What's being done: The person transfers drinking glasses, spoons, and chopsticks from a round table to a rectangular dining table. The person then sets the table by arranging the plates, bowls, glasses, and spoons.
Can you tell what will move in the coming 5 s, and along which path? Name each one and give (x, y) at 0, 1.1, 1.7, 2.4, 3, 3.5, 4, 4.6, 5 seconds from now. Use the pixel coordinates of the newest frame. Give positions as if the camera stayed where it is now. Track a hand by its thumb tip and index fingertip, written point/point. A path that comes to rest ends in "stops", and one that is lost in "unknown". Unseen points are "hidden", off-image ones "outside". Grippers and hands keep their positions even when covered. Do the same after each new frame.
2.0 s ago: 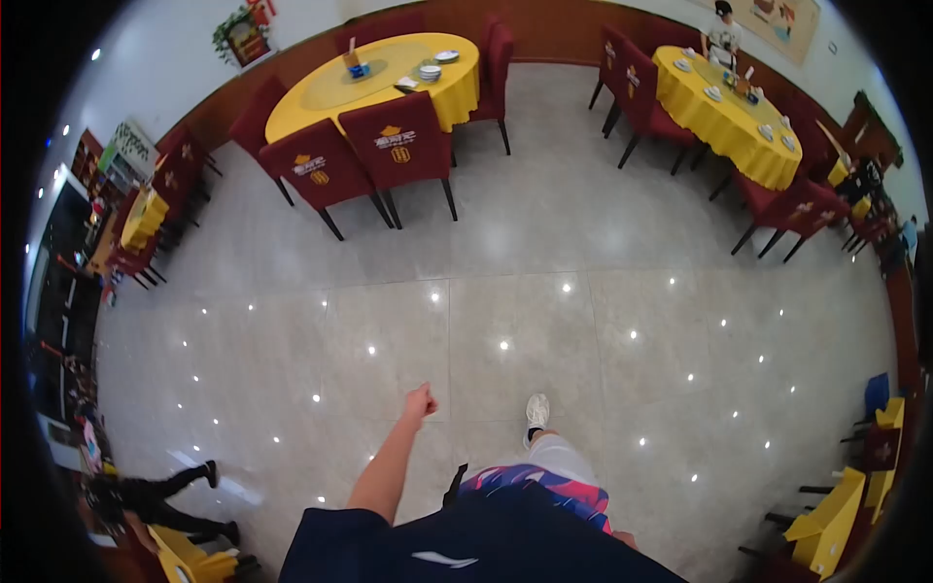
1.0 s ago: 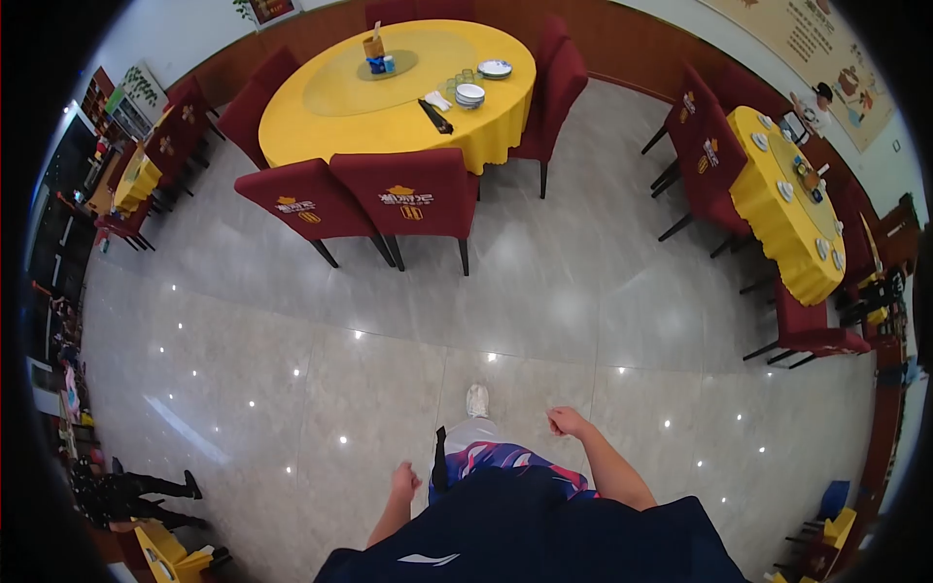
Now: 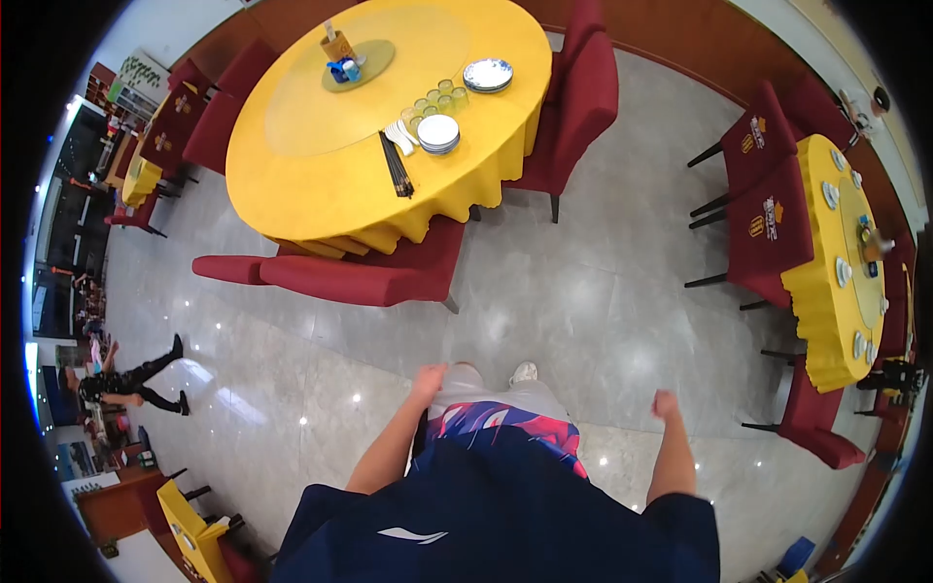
pair of green drinking glasses: (453, 99) (453, 99) (449, 105) (507, 96) (531, 89) (528, 74) (488, 90) (474, 309) (477, 450)
pair of green drinking glasses: (439, 90) (439, 90) (439, 90) (437, 90) (440, 101) (467, 95) (476, 163) (517, 380) (525, 462)
left hand: (445, 366)/(444, 380) (419, 298)/(418, 307) (490, 246)/(503, 250) (447, 73)/(436, 65) (453, 83)/(439, 74) (449, 60)/(455, 69) (435, 138)/(462, 125) (476, 418)/(488, 380) (509, 521)/(498, 494)
right hand: (649, 399)/(651, 405) (452, 96)/(446, 83) (446, 101)/(432, 92) (491, 68)/(489, 74) (520, 58)/(515, 63) (510, 41)/(506, 50) (454, 61)/(454, 72) (419, 329)/(441, 342) (447, 501)/(467, 498)

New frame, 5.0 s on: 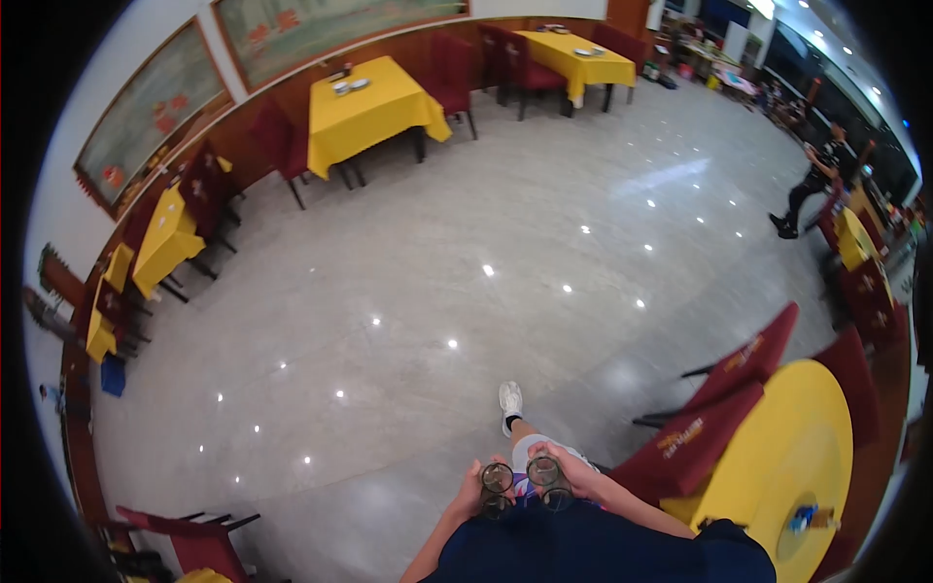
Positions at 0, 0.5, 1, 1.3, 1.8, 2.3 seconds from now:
pair of green drinking glasses: (550, 482) (471, 270) (442, 188) (396, 152) (411, 115) (420, 76)
pair of green drinking glasses: (496, 490) (432, 317) (396, 252) (344, 215) (372, 131) (378, 109)
left hand: (476, 454)/(505, 468) (411, 282)/(429, 292) (374, 236)/(390, 239) (326, 206)/(339, 208) (357, 121)/(370, 121) (369, 100)/(377, 105)
right hand: (547, 441)/(533, 454) (477, 245)/(469, 252) (441, 170)/(437, 177) (394, 140)/(392, 147) (415, 105)/(408, 110) (421, 72)/(412, 72)

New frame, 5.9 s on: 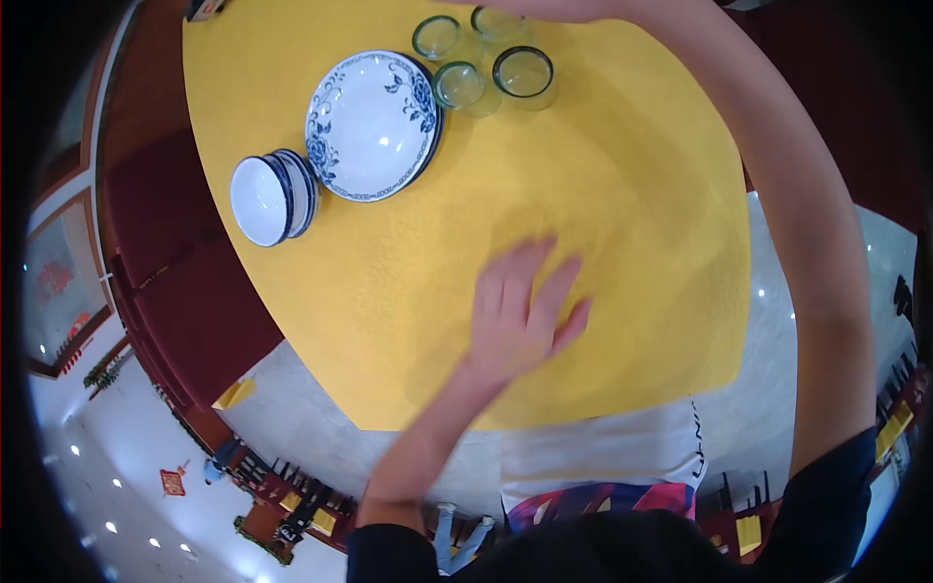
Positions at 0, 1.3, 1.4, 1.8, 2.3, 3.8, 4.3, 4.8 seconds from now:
left hand: (576, 298)/(570, 258) (558, 406)/(546, 379) (561, 402)/(545, 369) (578, 462)/(565, 446) (584, 506)/(587, 500) (602, 560)/(602, 556) (624, 555)/(624, 550) (633, 576)/(632, 573)
right hand: outside (511, 544)/(498, 533) (507, 544)/(494, 534) (520, 538)/(506, 527) (544, 565)/(545, 558) (521, 562)/(521, 559) (585, 571)/(585, 567) (559, 570)/(559, 567)

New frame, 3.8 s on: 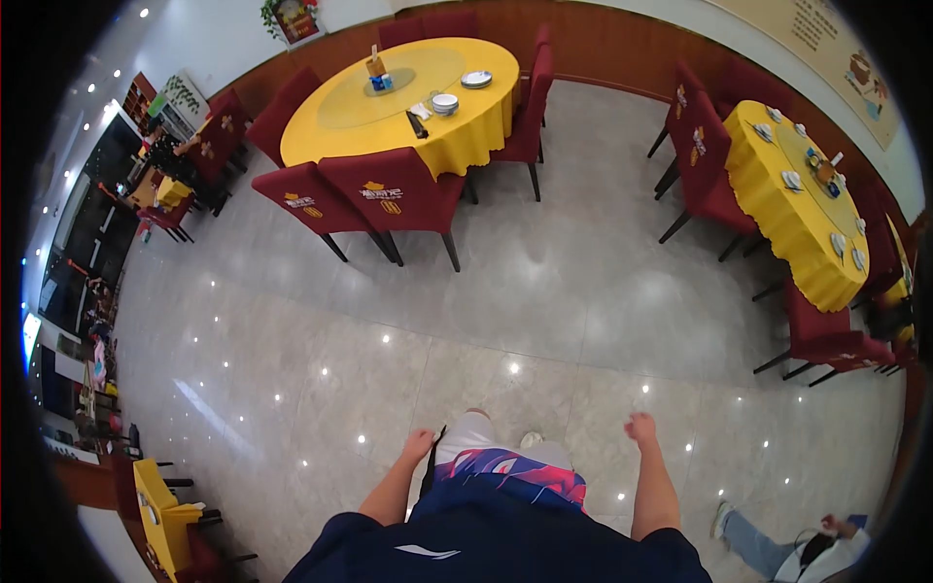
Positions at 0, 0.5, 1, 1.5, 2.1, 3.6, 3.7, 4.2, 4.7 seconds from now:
stack of white ceramic spoons: (418, 109) (418, 109) (418, 109) (418, 109) (418, 109) (414, 108) (414, 108) (411, 110) (400, 99)
left hand: (433, 434)/(434, 440) (401, 406)/(405, 408) (418, 238)/(423, 241) (457, 175)/(459, 179) (426, 110)/(421, 111) (423, 107)/(413, 112) (423, 107)/(414, 112) (417, 107)/(411, 115) (406, 95)/(402, 105)
right hand: (628, 420)/(628, 421) (507, 335)/(508, 339) (584, 311)/(583, 317) (594, 235)/(592, 243) (561, 145)/(561, 154) (530, 116)/(531, 123) stops

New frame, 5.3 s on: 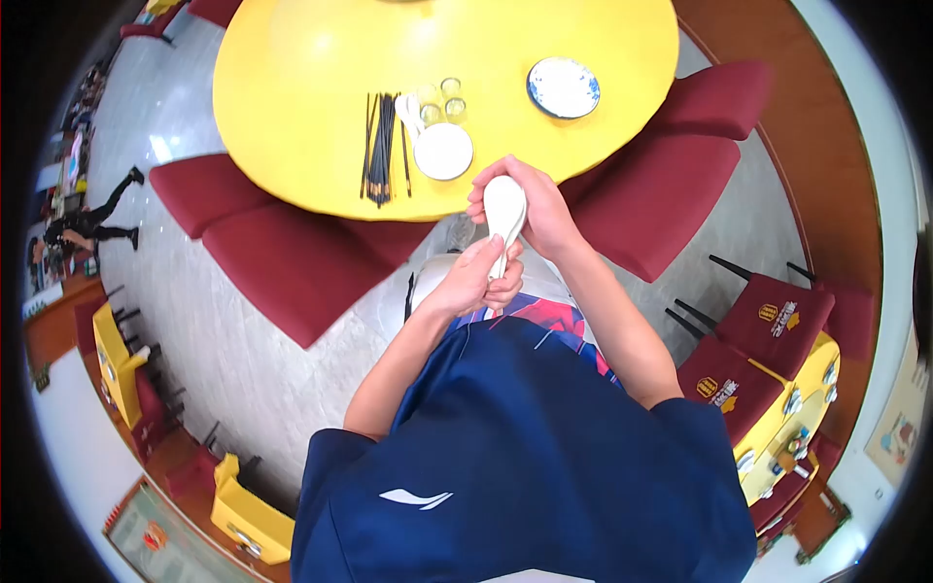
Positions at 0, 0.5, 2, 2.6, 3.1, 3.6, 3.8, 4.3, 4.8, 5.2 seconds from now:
stack of white ceramic spoons: (503, 216) (505, 356) (257, 508) (266, 527) (274, 550) (254, 546) (245, 545) (251, 549) (258, 561) (250, 554)
left hand: (497, 231)/(511, 260) (493, 361)/(519, 376) (263, 519)/(269, 513) (268, 532)/(270, 528) (275, 553)/(277, 550) (256, 549)/(257, 545) (247, 548)/(248, 545) (253, 552)/(254, 551) stops
right hand: (515, 157)/(484, 174) (492, 302)/(493, 328) (234, 507)/(245, 513) (254, 530)/(260, 531) (268, 553)/(269, 554) (250, 551)/(252, 549) (243, 549)/(244, 548) (252, 554)/(252, 551) (255, 562)/(255, 559) (246, 553)/(247, 552)

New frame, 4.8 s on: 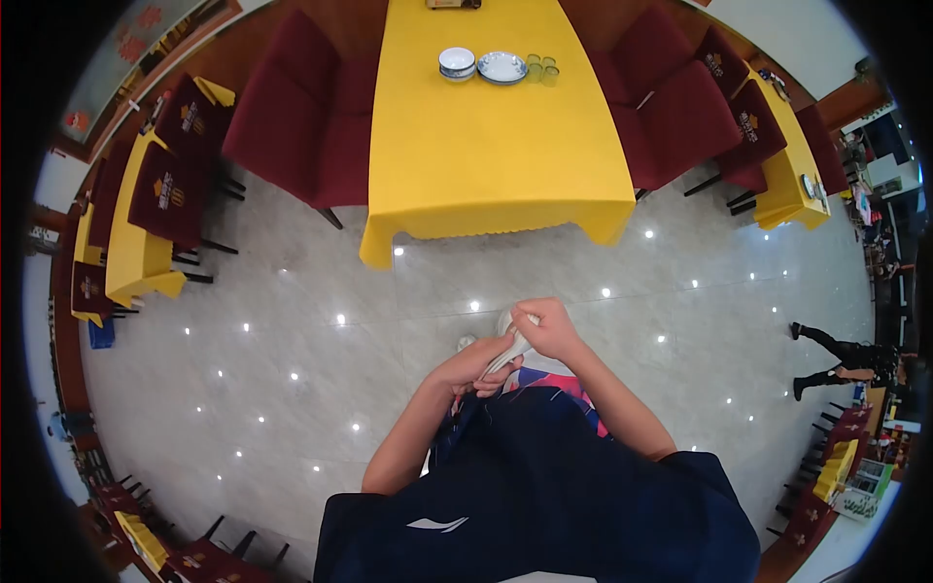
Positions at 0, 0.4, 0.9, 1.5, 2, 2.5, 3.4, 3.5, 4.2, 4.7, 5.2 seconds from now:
stack of white ceramic spoons: (510, 351) (515, 194) (505, 108) (482, 92) (476, 81) (477, 78) (474, 84) (474, 84) hidden hidden hidden
left hand: (509, 331)/(517, 367) (501, 188)/(501, 211) (496, 104)/(486, 113) (421, 92)/(426, 102) (364, 284)/(371, 290) (377, 231)/(381, 238) (478, 196)/(470, 197) (491, 223)/(489, 223) (570, 343)/(558, 342) (623, 446)/(627, 444) (592, 563)/(590, 563)
right hand: (513, 314)/(520, 322) (529, 170)/(529, 182) (518, 109)/(520, 108) (479, 99)/(493, 103) (469, 88)/(482, 91) (476, 87)/(495, 87) (441, 415)/(443, 416) (421, 411)/(425, 412) (510, 522)/(503, 508) (511, 544)/(504, 540) (453, 519)/(447, 511)

